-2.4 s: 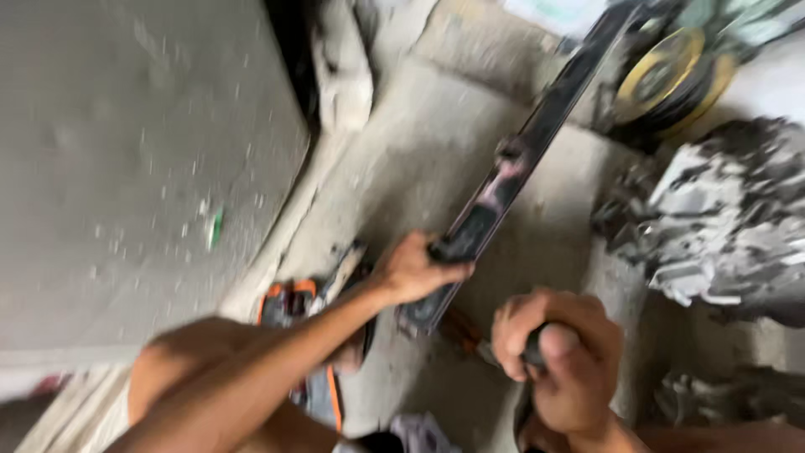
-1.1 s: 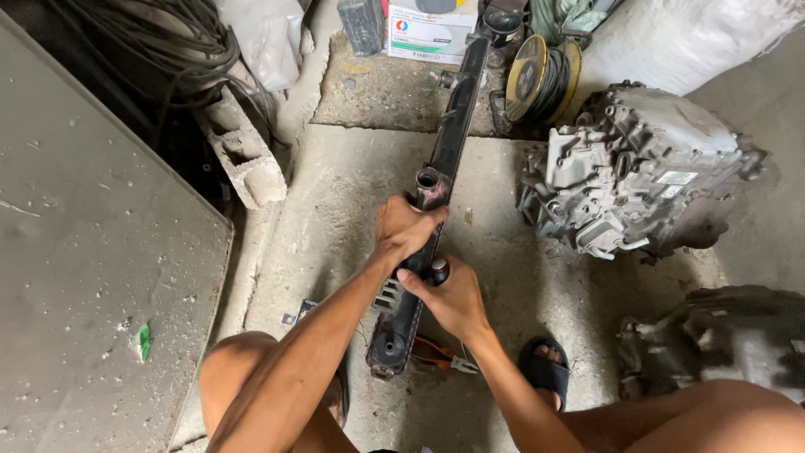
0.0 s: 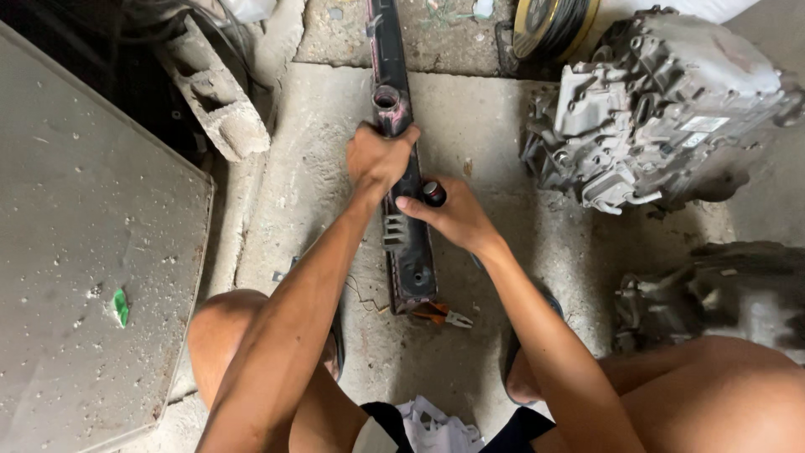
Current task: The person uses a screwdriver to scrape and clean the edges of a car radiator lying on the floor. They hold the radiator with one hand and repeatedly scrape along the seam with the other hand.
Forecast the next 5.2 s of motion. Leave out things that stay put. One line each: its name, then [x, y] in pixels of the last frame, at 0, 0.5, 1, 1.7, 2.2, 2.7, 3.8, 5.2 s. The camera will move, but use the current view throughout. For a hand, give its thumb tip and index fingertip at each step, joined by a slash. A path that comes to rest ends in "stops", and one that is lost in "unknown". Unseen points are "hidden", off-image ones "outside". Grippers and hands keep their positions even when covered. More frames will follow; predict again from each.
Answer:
car radiator with black tank: [396, 138] [403, 150] [394, 159] [441, 146] [456, 136] [470, 144] [459, 154] [456, 153]
black and red screwdriver: [435, 198] [453, 220] [505, 243] [712, 345] [686, 337] [663, 344] [627, 325] [615, 334]
left hand: [415, 129]/[389, 140] [374, 239]/[437, 174] [379, 288]/[442, 260] [482, 259]/[500, 258] [491, 250]/[509, 244] [509, 265]/[541, 254] [570, 262]/[514, 260] [554, 259]/[517, 251]
right hand: [400, 208]/[408, 204] [424, 213]/[429, 199] [495, 209]/[498, 202] outside/[802, 352] outside/[769, 377] [799, 379]/[724, 378] [747, 342]/[672, 350] [738, 366]/[660, 365]

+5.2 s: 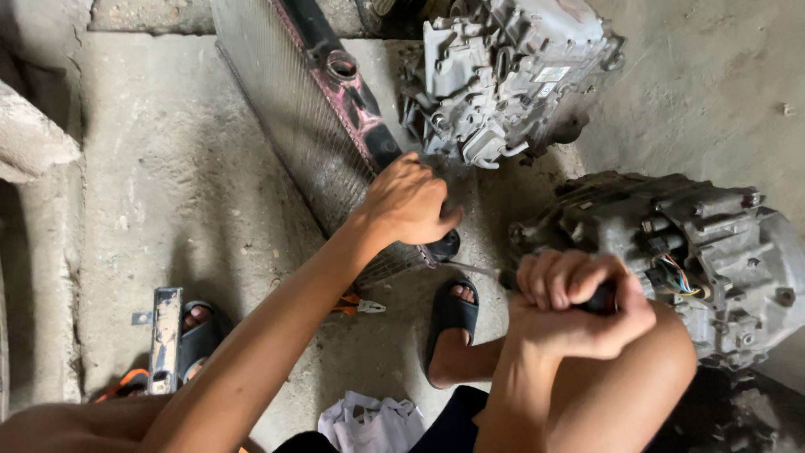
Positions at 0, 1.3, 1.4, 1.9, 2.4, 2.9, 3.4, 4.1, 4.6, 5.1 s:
black and red screwdriver: [528, 282] [541, 279] [540, 278] [530, 259] [518, 236] [536, 298] [531, 296] [508, 259] [501, 254] [529, 299]
left hand: [456, 215]/[418, 214] [444, 214]/[418, 214] [442, 213]/[417, 214] [435, 218]/[412, 214] [433, 220]/[408, 220] [433, 220]/[410, 218] [430, 220]/[404, 222] [439, 222]/[415, 218] [435, 227]/[408, 225] [430, 226]/[404, 225]
right hand: [638, 285]/[572, 302] [655, 268]/[610, 286] [651, 266]/[611, 282] [641, 225]/[590, 248] [616, 174]/[566, 201] [649, 307]/[594, 323] [657, 316]/[592, 325] [596, 223]/[546, 250] [580, 209]/[537, 236] [627, 283]/[575, 300]

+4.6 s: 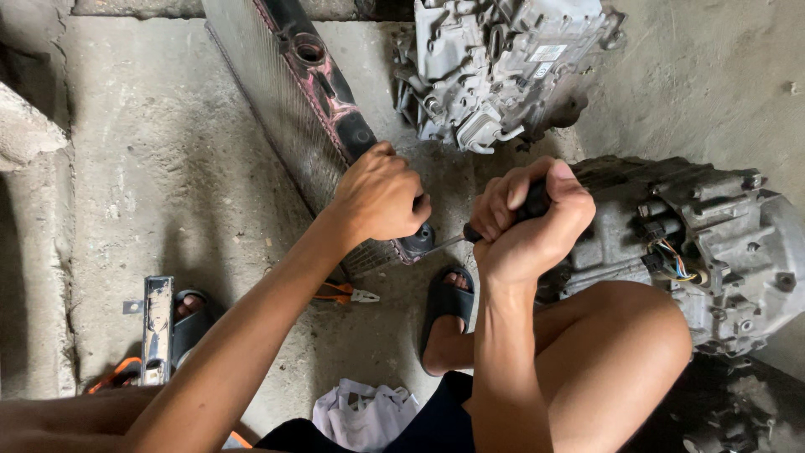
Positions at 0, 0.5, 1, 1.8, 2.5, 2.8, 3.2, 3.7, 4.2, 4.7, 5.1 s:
black and red screwdriver: [488, 224] [517, 270] [514, 273] [504, 274] [476, 229] [490, 222] [519, 289] [503, 272] [471, 233] [514, 262] [510, 268]
left hand: [425, 204]/[398, 202] [419, 202]/[394, 202] [422, 200]/[398, 199] [417, 201]/[391, 200] [419, 201]/[393, 205] [418, 203]/[394, 202] [416, 203]/[393, 205] [413, 205]/[390, 208] [413, 205]/[385, 208] [407, 208]/[384, 211] [401, 211]/[378, 220]
right hand: [569, 173]/[525, 204] [618, 250]/[565, 270] [636, 287]/[572, 301] [614, 280]/[552, 295] [554, 180]/[513, 210] [576, 173]/[527, 206] [628, 290]/[567, 311] [609, 276]/[550, 293] [554, 186]/[509, 215] [626, 240]/[577, 265] [623, 249]/[584, 269]

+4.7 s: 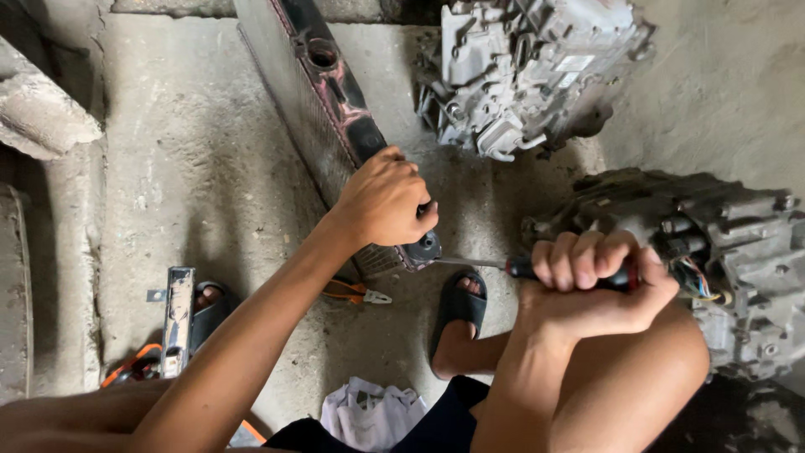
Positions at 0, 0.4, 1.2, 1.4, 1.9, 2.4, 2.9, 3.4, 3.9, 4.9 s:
car radiator with black tank: [323, 98] [318, 99] [318, 105] [315, 102] [314, 102] [309, 102] [303, 103] [302, 108] stops
black and red screwdriver: [536, 271] [530, 275] [494, 238] [489, 231] [534, 282] [520, 306] [473, 319] [475, 352] [456, 333] hidden
left hand: [430, 211]/[407, 213] [423, 213]/[400, 221] [420, 215]/[396, 216] [417, 214]/[388, 222] [420, 213]/[396, 213] [420, 212]/[394, 217] [416, 217]/[396, 217] [411, 280]/[404, 226] [435, 259]/[393, 236] [432, 219]/[398, 220]
right hand: [654, 255]/[601, 277] [648, 263]/[606, 281] [601, 192]/[549, 217] [588, 180]/[539, 204] [663, 299]/[607, 307] [649, 315]/[597, 331] [583, 344]/[522, 327] [482, 381]/[484, 339] [469, 382]/[469, 322] [452, 259]/[468, 272]

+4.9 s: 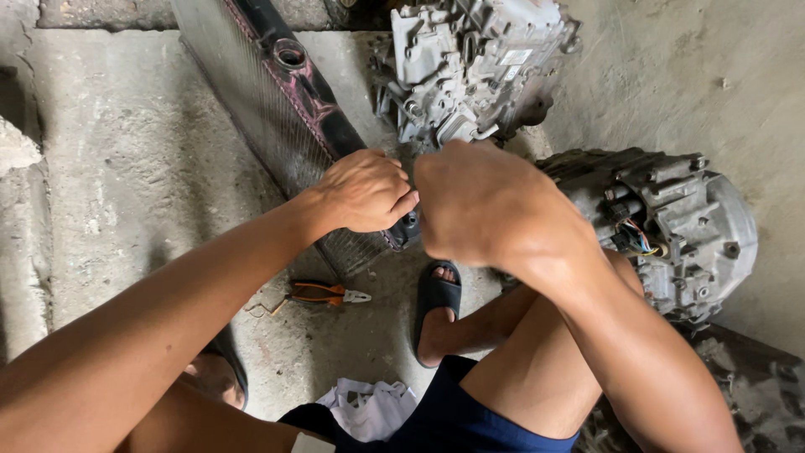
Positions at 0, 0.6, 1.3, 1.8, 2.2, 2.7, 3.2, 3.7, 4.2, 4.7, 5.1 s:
car radiator with black tank: [279, 101] [284, 105] [289, 101] [287, 105] [293, 106] [289, 98] [291, 108] [279, 102] [274, 105] [253, 102] [249, 97]
black and red screwdriver: hidden [483, 273] [469, 287] [460, 269] [513, 308] [483, 267] [445, 191] [470, 237] [462, 234] [462, 215] [494, 223]
left hand: [415, 198]/[383, 202] [418, 205]/[377, 212] [420, 226]/[377, 212] [411, 262]/[402, 220] [403, 263]/[392, 211] [415, 258]/[398, 208] [408, 255]/[391, 212] [408, 261]/[403, 211] [387, 257]/[410, 200] [375, 207]/[383, 219] [348, 222]/[367, 224]
right hand: [448, 213]/[462, 223] [494, 283]/[483, 265] [482, 324]/[477, 278] [467, 280]/[473, 277] [465, 290]/[453, 301] [511, 234]/[472, 270] [459, 149]/[437, 194] [536, 195]/[505, 230] [522, 182]/[494, 225] [525, 173]/[510, 204] [579, 194]/[545, 229]

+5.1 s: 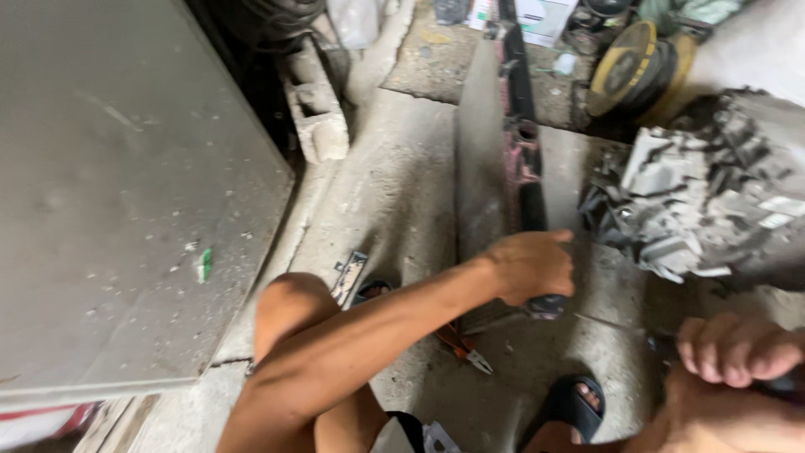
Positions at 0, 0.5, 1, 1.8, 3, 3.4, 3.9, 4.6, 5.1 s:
car radiator with black tank: [501, 166] [499, 167] [504, 173] [521, 177] [511, 178] [508, 181] [514, 181] [515, 186] [512, 180]
black and red screwdriver: [686, 352] [624, 359] [642, 364] [658, 367] [615, 365] [612, 322] [623, 329] [620, 363] [619, 327]
left hand: [527, 284]/[544, 293] [491, 290]/[531, 288] [513, 287]/[541, 289] [527, 307]/[563, 299] [525, 312]/[556, 300] [532, 311]/[554, 301] [530, 312]/[562, 299] [528, 312]/[556, 302] [538, 307]/[561, 297]
right hand: outside/[754, 389] [749, 377]/[681, 398] [770, 387]/[701, 404] [772, 392]/[706, 410] [653, 348]/[608, 367] [640, 287]/[614, 319] [707, 304]/[663, 328] [696, 363]/[652, 379] [673, 296]/[632, 315]

